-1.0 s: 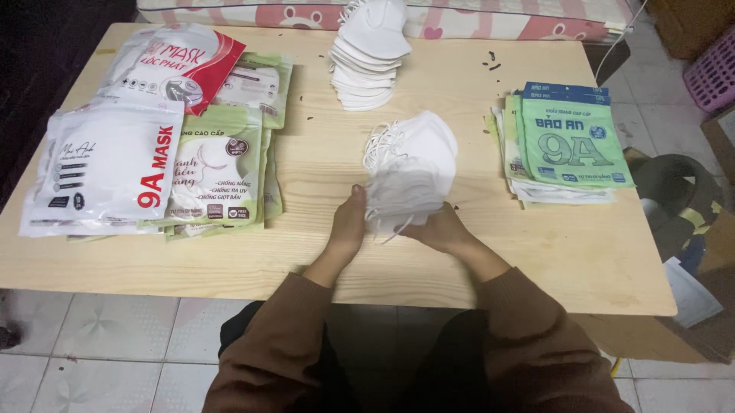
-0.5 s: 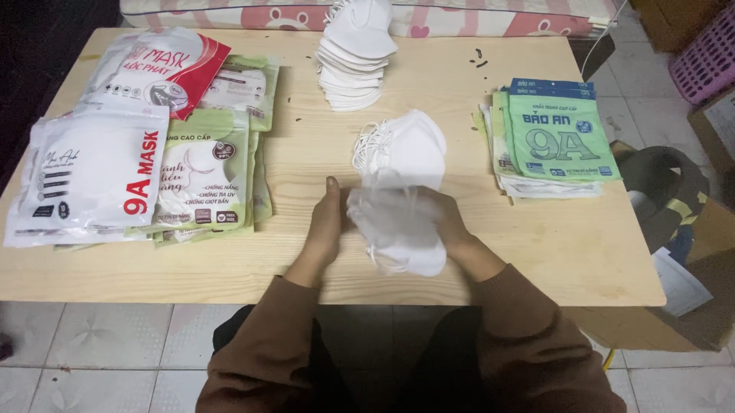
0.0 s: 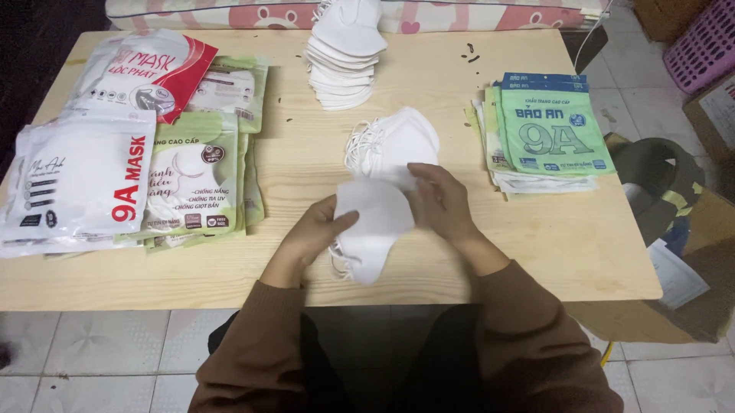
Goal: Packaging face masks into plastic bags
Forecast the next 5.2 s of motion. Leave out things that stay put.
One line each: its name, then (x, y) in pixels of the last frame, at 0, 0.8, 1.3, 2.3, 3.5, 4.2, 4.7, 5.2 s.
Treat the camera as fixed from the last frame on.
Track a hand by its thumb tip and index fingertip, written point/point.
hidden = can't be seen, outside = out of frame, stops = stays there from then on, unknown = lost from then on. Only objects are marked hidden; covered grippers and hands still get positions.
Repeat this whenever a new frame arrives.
small bundle of white face masks: (372, 227) (364, 235) (352, 237) (352, 236) (353, 234) (355, 236) stops
left hand: (358, 213)/(360, 200) (329, 195)/(355, 204) (327, 185)/(356, 203) (332, 189)/(361, 199) (333, 187)/(366, 194) stops
right hand: (419, 190)/(408, 165) (361, 240)/(363, 220) (370, 238)/(354, 214) (361, 259)/(356, 222) (365, 238)/(354, 222) (369, 236)/(357, 219) (369, 234)/(362, 211) (367, 234)/(360, 208)

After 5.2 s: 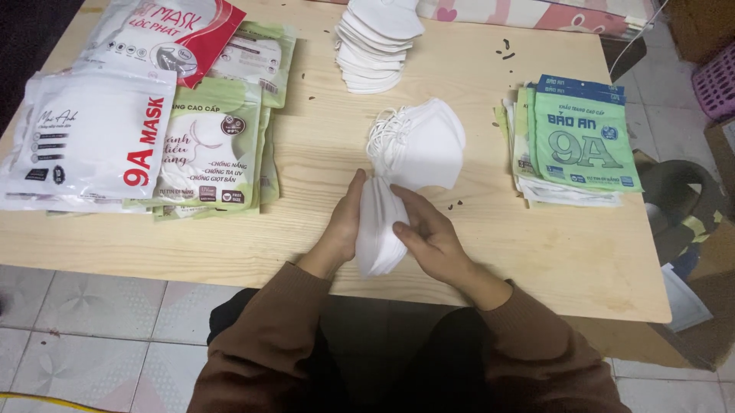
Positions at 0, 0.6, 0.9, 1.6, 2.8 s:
small bundle of white face masks: (380, 227) (382, 229) (382, 228) (398, 227) (349, 155)
left hand: (363, 170)/(388, 190) (367, 173)/(385, 191) (366, 175)/(382, 193) (391, 174)/(374, 180) (370, 182)/(357, 163)
right hand: (393, 225)/(388, 196) (400, 222)/(397, 195) (396, 229)/(392, 205) (410, 218)/(413, 194) (508, 191)/(505, 174)

